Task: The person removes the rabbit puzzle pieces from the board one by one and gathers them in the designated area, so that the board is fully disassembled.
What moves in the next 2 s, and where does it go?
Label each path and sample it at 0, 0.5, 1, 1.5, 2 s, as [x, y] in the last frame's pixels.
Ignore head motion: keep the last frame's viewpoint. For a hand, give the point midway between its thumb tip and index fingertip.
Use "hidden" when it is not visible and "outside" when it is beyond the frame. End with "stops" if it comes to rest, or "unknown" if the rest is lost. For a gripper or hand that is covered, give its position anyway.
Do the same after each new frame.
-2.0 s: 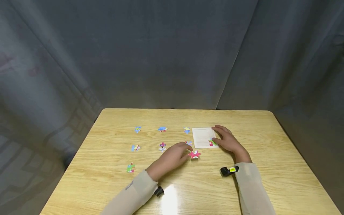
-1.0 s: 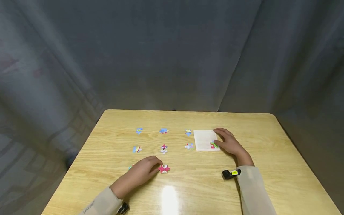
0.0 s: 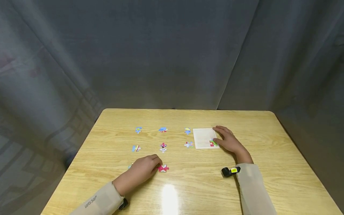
left hand: [161, 169] [161, 169] [161, 168] [176, 148] [206, 135]

